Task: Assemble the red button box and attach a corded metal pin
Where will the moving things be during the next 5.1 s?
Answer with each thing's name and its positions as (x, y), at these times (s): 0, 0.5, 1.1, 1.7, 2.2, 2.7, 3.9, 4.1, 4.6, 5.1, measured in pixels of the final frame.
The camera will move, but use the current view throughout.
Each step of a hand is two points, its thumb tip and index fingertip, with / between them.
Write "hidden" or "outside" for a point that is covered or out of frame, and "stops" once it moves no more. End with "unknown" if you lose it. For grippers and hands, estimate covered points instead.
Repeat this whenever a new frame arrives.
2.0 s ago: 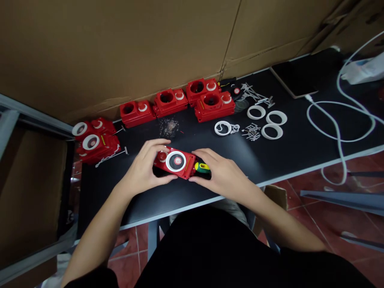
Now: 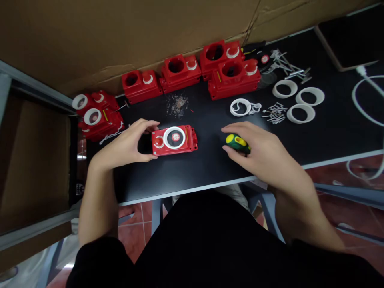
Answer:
red button box with white ring: (175, 140) (185, 125) (186, 117) (186, 122) (193, 128) (192, 128) (182, 129) (181, 128) (164, 127) (163, 128)
green and yellow screwdriver: (237, 144) (219, 125) (223, 112) (220, 116) (241, 103) (280, 79) (283, 83) (276, 83) (205, 92) (202, 101)
small silver screw: (155, 152) hidden hidden hidden (180, 144) (176, 139) (165, 143) (169, 140) (170, 135) (170, 137)
left hand: (160, 158)/(160, 127) (168, 139)/(165, 115) (171, 140)/(164, 114) (168, 140)/(169, 122) (183, 148)/(176, 119) (180, 144)/(175, 124) (174, 145)/(168, 123) (177, 143)/(165, 119) (174, 143)/(155, 113) (177, 145)/(157, 112)
right hand: (224, 146)/(219, 132) (200, 136)/(199, 112) (202, 119)/(203, 110) (202, 118)/(203, 120) unknown

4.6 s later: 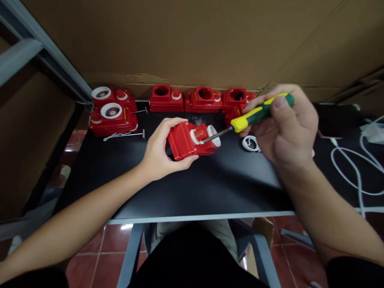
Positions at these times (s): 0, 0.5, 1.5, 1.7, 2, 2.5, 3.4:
red button box with white ring: (192, 140) (193, 140) (186, 135) (184, 133) (183, 133) (183, 135) (184, 138)
green and yellow screwdriver: (249, 119) (242, 126) (252, 129) (251, 129) (243, 131) (240, 128) (239, 137)
left hand: (198, 159)/(187, 124) (201, 161)/(192, 124) (193, 150)/(191, 122) (191, 150)/(186, 117) (188, 146)/(188, 117) (191, 153)/(193, 121) (192, 155)/(193, 125)
right hand: (271, 96)/(268, 99) (258, 110)/(258, 109) (276, 121)/(265, 115) (267, 127)/(269, 119) (268, 108)/(246, 126) (253, 131)/(247, 125) (257, 120)/(232, 123)

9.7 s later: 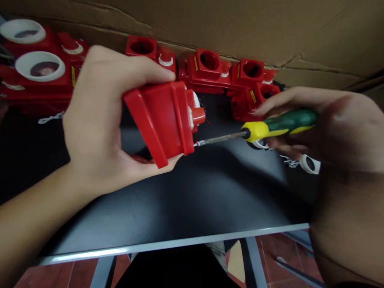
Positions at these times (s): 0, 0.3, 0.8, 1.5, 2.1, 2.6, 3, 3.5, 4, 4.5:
red button box with white ring: (165, 122) (169, 125) (166, 122) (165, 119) (160, 130) (174, 134) (187, 146) (169, 120) (203, 142) (209, 144)
green and yellow screwdriver: (264, 129) (268, 121) (266, 122) (268, 112) (294, 108) (287, 162) (262, 167) (238, 146) (261, 153) (266, 149)
small silver screw: (197, 144) (199, 147) (193, 144) (191, 138) (199, 145) (206, 151) (217, 168) (212, 154) hidden hidden
left hand: (184, 143)/(169, 76) (187, 155)/(204, 83) (181, 149)/(189, 87) (183, 149)/(177, 89) (172, 146)/(162, 96) (194, 168)/(188, 102) (206, 190)/(204, 112) (178, 139)/(150, 89) (212, 169)/(185, 120) (217, 174)/(197, 121)
right hand: (321, 108)/(260, 118) (273, 132)/(288, 111) (273, 131)/(291, 110) (274, 129)/(304, 100) (361, 128)/(337, 105) (241, 166)/(228, 159) (211, 173)/(217, 180) (212, 156)/(213, 145) (211, 175)/(208, 115) (220, 167)/(211, 117)

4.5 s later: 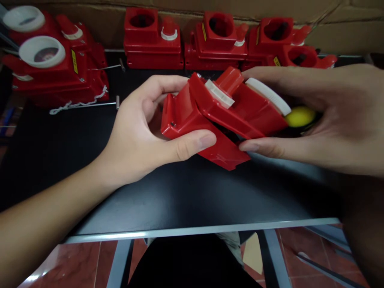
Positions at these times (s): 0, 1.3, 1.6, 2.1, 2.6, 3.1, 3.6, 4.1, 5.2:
red button box with white ring: (222, 118) (227, 118) (221, 123) (212, 126) (200, 123) (206, 115) (211, 112) (214, 112) (209, 114)
green and yellow screwdriver: (301, 118) (304, 123) (288, 126) (309, 118) (268, 121) (283, 105) (276, 160) hidden hidden
small silver screw: hidden hidden hidden hidden hidden (250, 110) (217, 145) (207, 145) (200, 137)
left hand: (234, 148)/(206, 92) (216, 161)/(202, 94) (206, 160)/(195, 104) (191, 153)/(194, 113) (182, 147)/(184, 113) (198, 158)/(184, 101) (207, 162)/(202, 102) (206, 161)/(199, 106) (206, 154)/(200, 100)
right hand: (236, 146)/(223, 89) (238, 153)/(229, 99) (231, 153)/(226, 99) (250, 145)/(244, 112) (239, 140)/(233, 122) (256, 116)/(248, 117) (235, 142)/(214, 137) (210, 141)/(197, 137) unknown

